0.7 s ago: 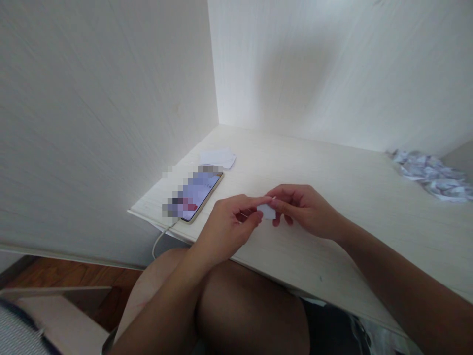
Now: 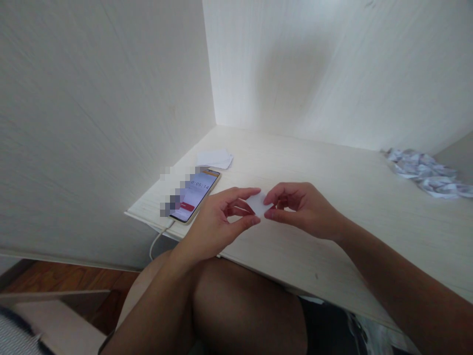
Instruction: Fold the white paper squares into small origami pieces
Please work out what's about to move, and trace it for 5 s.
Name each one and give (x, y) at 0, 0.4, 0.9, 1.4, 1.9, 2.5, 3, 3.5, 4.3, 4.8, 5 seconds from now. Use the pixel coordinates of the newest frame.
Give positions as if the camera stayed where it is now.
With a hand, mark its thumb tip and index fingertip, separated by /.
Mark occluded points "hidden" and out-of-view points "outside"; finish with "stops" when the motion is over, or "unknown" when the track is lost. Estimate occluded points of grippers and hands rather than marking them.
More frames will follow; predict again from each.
small folded white paper: (258, 203) (259, 209) (256, 202) (260, 194) (262, 193) (261, 194) (260, 194) (262, 196) (264, 199) stops
left hand: (261, 218)/(262, 192) (263, 219)/(263, 203) (260, 212)/(260, 203) (255, 202)/(255, 197) (259, 203)/(253, 199) (259, 203)/(260, 193) (257, 203)/(258, 201) (256, 205)/(258, 200) (264, 205)/(255, 196) stops
right hand: (263, 214)/(266, 207) (263, 216)/(265, 208) (260, 209)/(262, 206) (265, 199)/(269, 204) (267, 199)/(270, 202) (266, 200)/(268, 202) (266, 201)/(269, 198) (268, 201)/(265, 193) (261, 201)/(260, 201) (259, 201)/(259, 203) (259, 199)/(260, 205)

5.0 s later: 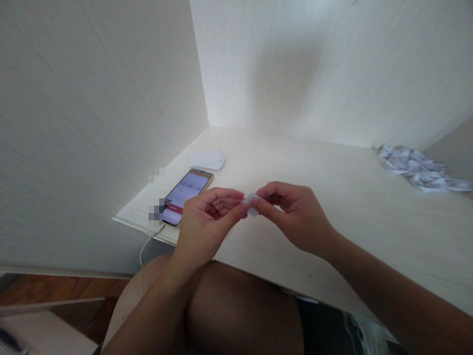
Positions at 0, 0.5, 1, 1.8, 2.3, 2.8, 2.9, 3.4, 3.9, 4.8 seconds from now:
small folded white paper: (251, 201) (253, 197) (253, 206) (247, 217) (245, 219) (247, 215) (247, 215) (246, 213) (246, 211) (248, 200)
left hand: (256, 205)/(245, 197) (257, 201)/(241, 186) (255, 204)/(244, 192) (253, 209)/(245, 197) (251, 205)/(240, 193) (250, 204)/(244, 193) (252, 204)/(247, 190) (251, 206)/(241, 191) (254, 208)/(241, 196) (255, 209)/(246, 195)
right hand: (248, 200)/(250, 206) (251, 198)/(252, 205) (249, 206)/(255, 211) (245, 217)/(257, 228) (244, 218)/(256, 230) (247, 213)/(257, 227) (246, 212)/(256, 227) (245, 212)/(254, 226) (246, 211)/(253, 225) (252, 202)/(260, 217)

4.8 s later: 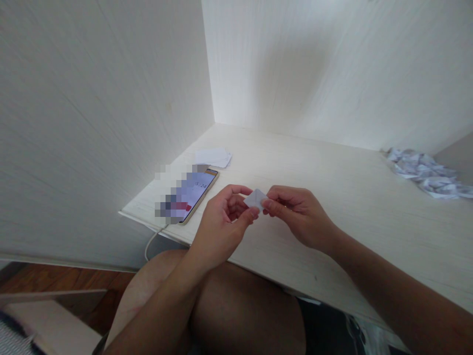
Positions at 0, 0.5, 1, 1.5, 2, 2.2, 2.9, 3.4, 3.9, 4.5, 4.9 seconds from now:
small folded white paper: (256, 199) (257, 196) (258, 196) (262, 201) (272, 210) (271, 210) (259, 198) stops
left hand: (263, 208)/(254, 194) (263, 209)/(251, 186) (270, 211)/(256, 196) (262, 200)/(266, 206) (275, 215)/(281, 223) (275, 215)/(282, 218) (260, 204)/(263, 202) (261, 197)/(253, 186) (261, 197)/(257, 192) (259, 198)/(257, 187) (257, 193)/(256, 184)
right hand: (260, 201)/(268, 217) (263, 197)/(268, 213) (262, 199)/(268, 213) (265, 198)/(267, 207) (272, 204)/(272, 198) (271, 203)/(273, 202) (260, 203)/(255, 201) (261, 200)/(259, 201) (261, 203)/(257, 201) (262, 201)/(259, 201) (264, 200)/(260, 200)

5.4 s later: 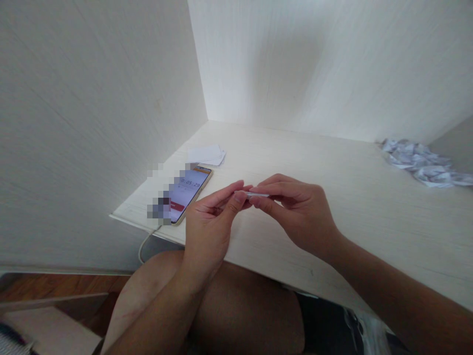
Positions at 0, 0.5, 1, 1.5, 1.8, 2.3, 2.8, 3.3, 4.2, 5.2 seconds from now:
small folded white paper: (253, 194) (251, 195) (250, 198) (246, 199) (238, 192) (246, 196) (245, 197) (252, 198) (250, 192) (254, 207)
left hand: (247, 190)/(244, 181) (250, 191)/(249, 188) (249, 191)/(249, 195) (245, 191)/(246, 197) (236, 185)/(233, 189) (245, 187)/(241, 191) (244, 187)/(243, 193) (251, 195)/(253, 188) (245, 186)/(247, 183) (252, 196)/(255, 190)
right hand: (250, 199)/(245, 194) (247, 198)/(248, 197) (247, 198)/(248, 201) (248, 197)/(248, 203) (254, 187)/(256, 195) (250, 190)/(254, 204) (250, 193)/(249, 194) (257, 190)/(257, 189) (254, 190)/(253, 190) (258, 208)/(252, 198)

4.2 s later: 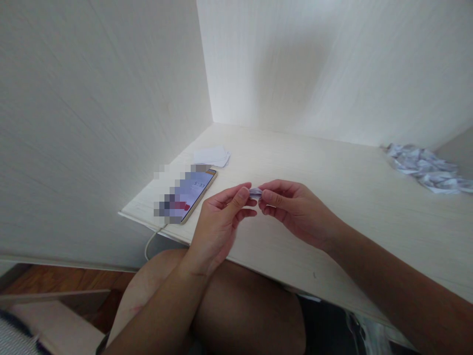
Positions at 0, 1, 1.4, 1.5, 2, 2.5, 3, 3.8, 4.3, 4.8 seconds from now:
small folded white paper: (255, 193) (260, 207) (259, 206) (261, 206) (257, 206) (259, 206) (256, 204) stops
left hand: (252, 187)/(253, 185) (258, 196)/(261, 191) (260, 204)/(260, 195) (259, 203)/(260, 196) (253, 196)/(254, 192) stops
right hand: (260, 192)/(258, 191) (264, 208)/(258, 199) (263, 206)/(260, 199) (263, 202)/(259, 199) (257, 203)/(254, 202) (258, 197)/(255, 206) (259, 205)/(254, 204) (264, 200)/(251, 195) stops

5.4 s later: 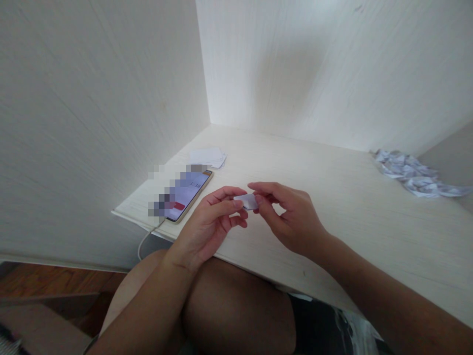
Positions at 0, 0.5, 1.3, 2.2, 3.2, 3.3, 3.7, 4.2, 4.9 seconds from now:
small folded white paper: (248, 201) (252, 198) (251, 199) (257, 202) (248, 201) (247, 202) (247, 206) (245, 212) (248, 204)
left hand: (245, 202)/(245, 192) (250, 201)/(248, 193) (248, 199)/(245, 192) (258, 207)/(249, 195) (246, 204)/(241, 195) (245, 203)/(240, 195) (244, 207)/(238, 199) (243, 216)/(240, 206) (248, 208)/(240, 198)
right hand: (258, 198)/(247, 190) (254, 185)/(251, 184) (258, 197)/(258, 192) (261, 213)/(257, 191) (253, 205)/(252, 193) (253, 204)/(251, 193) (252, 209)/(250, 199) (250, 216)/(249, 206) (251, 202)/(251, 196)

